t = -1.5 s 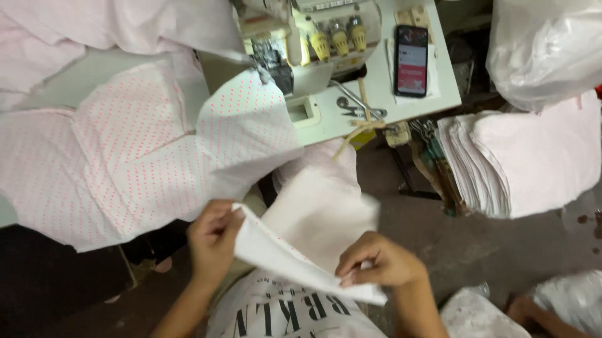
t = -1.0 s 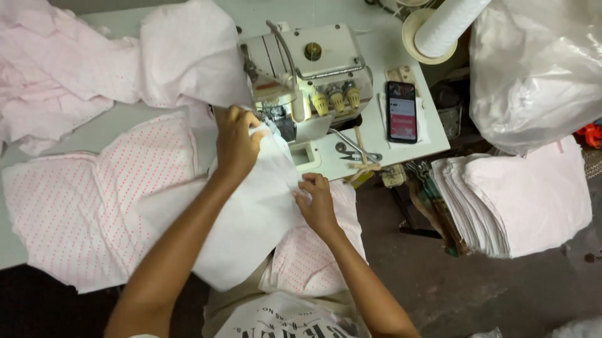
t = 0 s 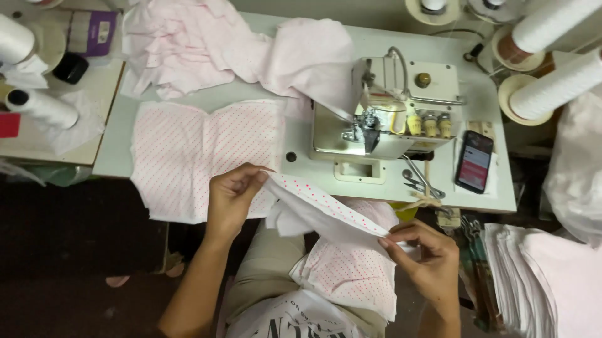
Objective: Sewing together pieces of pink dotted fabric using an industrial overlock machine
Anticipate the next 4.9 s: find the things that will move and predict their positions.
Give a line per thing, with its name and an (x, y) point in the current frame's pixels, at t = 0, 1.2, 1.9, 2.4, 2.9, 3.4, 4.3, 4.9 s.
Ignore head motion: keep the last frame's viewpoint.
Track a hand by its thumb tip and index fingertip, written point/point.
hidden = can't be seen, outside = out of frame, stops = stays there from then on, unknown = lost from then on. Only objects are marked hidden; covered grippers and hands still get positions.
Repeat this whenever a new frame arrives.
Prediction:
pink dotted fabric piece: (320, 199) (295, 184) (315, 169) (277, 143) (271, 119) (286, 98) (307, 67) (307, 67)
pink dotted fabric piece: (315, 216) (326, 182) (324, 165) (296, 138) (287, 112) (290, 99) (311, 68) (311, 68)
pink dotted fabric piece: (202, 155) (202, 155) (202, 155) (202, 155) (202, 155) (202, 155) (212, 156) (258, 181)
left hand: (265, 176)/(266, 171) (363, 152)/(366, 137) (320, 164)/(301, 136) (348, 134)/(345, 109) (327, 95)/(313, 75) (288, 89)/(284, 107) (236, 130)/(235, 132) (347, 142)/(350, 120)
right hand: (381, 244)/(385, 244) (370, 177)/(367, 176) (354, 167)/(353, 169) (353, 173)/(351, 178) (357, 154)/(353, 169) (359, 169)/(355, 184) (242, 184)/(243, 181) (345, 202)/(342, 205)

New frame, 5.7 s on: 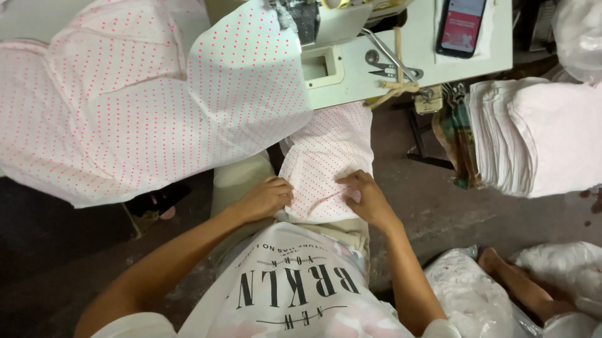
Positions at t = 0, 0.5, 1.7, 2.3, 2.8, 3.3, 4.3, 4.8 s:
pink dotted fabric piece: (179, 122) (179, 122) (179, 122) (215, 132) (221, 99) (279, 132) (166, 115) (200, 100)
pink dotted fabric piece: (325, 169) (327, 173) (239, 164) (246, 119) (222, 204) (265, 173) (206, 95) (242, 86)
left hand: (289, 203)/(286, 205) (309, 184)/(307, 182) (239, 39)/(234, 39) (253, 42)/(245, 46) (94, 109)/(86, 107) (162, 147)/(163, 138) (268, 39)/(263, 34) (276, 34)/(276, 17)
right hand: (346, 198)/(337, 184) (361, 204)/(355, 197) (304, 178)/(303, 177) (291, 125)/(290, 119) (348, 187)/(347, 185) (385, 194)/(396, 175) (279, 88)/(280, 85) (308, 89)/(305, 88)

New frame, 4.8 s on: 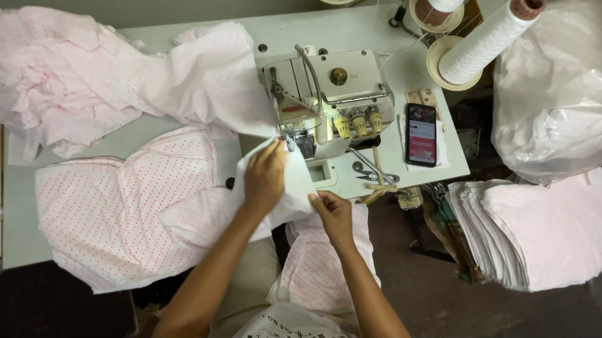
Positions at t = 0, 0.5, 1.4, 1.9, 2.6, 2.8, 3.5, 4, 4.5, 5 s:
pink dotted fabric piece: (226, 202) (245, 194) (200, 142) (206, 140) (213, 82) stops
pink dotted fabric piece: (259, 192) (259, 184) (218, 132) (215, 134) (220, 84) stops
pink dotted fabric piece: (127, 207) (127, 207) (127, 207) (127, 207) (134, 219) (132, 218) (153, 225) (212, 219) (208, 217) (108, 219)
left hand: (286, 159)/(287, 149) (234, 200)/(222, 182) (263, 115)/(246, 91) (222, 168)/(246, 192) (184, 163)/(185, 159) (181, 167)/(182, 162) (173, 130)/(179, 136) (279, 139)/(272, 128) (194, 181)/(193, 175) (59, 161)/(64, 157)
right hand: (309, 195)/(306, 194) (294, 182)/(293, 184) (291, 162)/(294, 179) (314, 197)/(313, 213) (261, 214)/(267, 229) (240, 220)/(247, 232) (203, 253)/(205, 240) (303, 216)/(301, 215) (254, 248)/(255, 244) (182, 261)/(193, 221)

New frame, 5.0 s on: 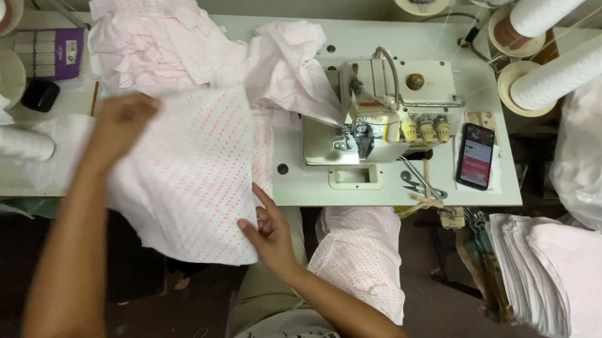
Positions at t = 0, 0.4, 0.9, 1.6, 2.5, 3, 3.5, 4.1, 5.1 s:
pink dotted fabric piece: (183, 174) (197, 185) (203, 183) (157, 209) (254, 190) (253, 192) (253, 192) (253, 192) (303, 200)
pink dotted fabric piece: (357, 258) (357, 258) (357, 258) (357, 258) (357, 258) (361, 259) (432, 239) (303, 219) (317, 268)
left hand: (157, 114)/(161, 112) (212, 134)/(200, 139) (245, 125)/(235, 123) (76, 134)/(65, 139) (331, 170)/(331, 156) (323, 283)/(324, 284) (375, 221)/(378, 214) (338, 133)/(334, 128) (255, 194)/(253, 193)
right hand: (244, 222)/(257, 189) (257, 213)/(262, 199) (266, 210)/(270, 194) (200, 240)/(196, 239) (358, 238)/(355, 236) (380, 272)/(377, 267) (465, 272)/(465, 264) (348, 222)/(347, 221) (392, 255)/(390, 250)

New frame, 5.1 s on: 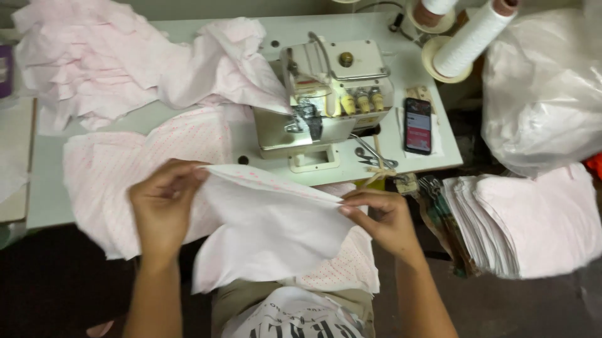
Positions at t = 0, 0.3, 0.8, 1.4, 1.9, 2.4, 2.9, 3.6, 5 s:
pink dotted fabric piece: (259, 178) (278, 198) (245, 187) (241, 179) (263, 161) (214, 152) (218, 121) (221, 112) (235, 71)
pink dotted fabric piece: (268, 225) (280, 212) (273, 187) (278, 160) (278, 148) (244, 145) (239, 110) (234, 106) (237, 62)
left hand: (206, 172)/(203, 170) (214, 187)/(214, 183) (278, 107)/(281, 105) (309, 136)/(308, 123) (273, 120)/(260, 102) (296, 143)/(286, 118) (282, 93)/(270, 68) (225, 109)/(228, 127) (165, 156)/(170, 156)
right hand: (341, 211)/(340, 207) (346, 227)/(347, 224) (316, 198)/(322, 186) (319, 159)/(319, 160) (304, 153)/(304, 157) (304, 178)/(303, 182) (301, 137)/(306, 149) (333, 182)/(339, 197) (206, 193)/(214, 164)

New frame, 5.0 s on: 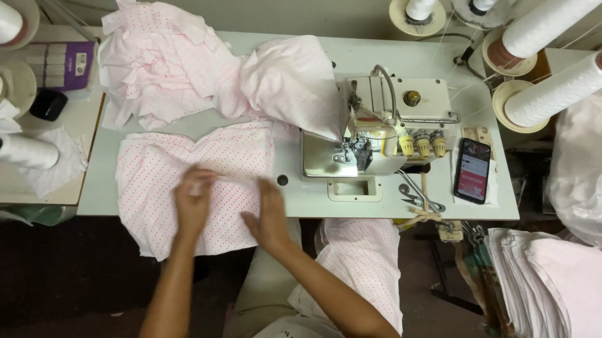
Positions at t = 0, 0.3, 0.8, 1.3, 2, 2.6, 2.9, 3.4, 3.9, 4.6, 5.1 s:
pink dotted fabric piece: (193, 192) (228, 208) (274, 200) (283, 205) (283, 205) (283, 205) (283, 205) (282, 205) (315, 245) (277, 185) (300, 185)
pink dotted fabric piece: (357, 268) (357, 268) (357, 268) (361, 269) (358, 273) (357, 305) (319, 237) (323, 206) (328, 279) (320, 183) (335, 185)
left hand: (214, 171)/(218, 172) (257, 124)/(254, 126) (337, 149)/(336, 141) (319, 298)/(327, 296) (366, 243)/(363, 242) (312, 253)/(318, 249) (348, 160)/(344, 157) (342, 166)/(339, 166) (239, 207)/(241, 205) (337, 146)/(336, 140) (358, 168)/(359, 156)
right hand: (246, 213)/(258, 185) (266, 234)/(267, 230) (339, 232)/(338, 231) (381, 273)/(378, 264) (385, 290)/(388, 283) outside (340, 259)/(341, 257) (338, 217)/(336, 215) (376, 278)/(379, 279) (351, 210)/(361, 198) (367, 188)/(367, 186)

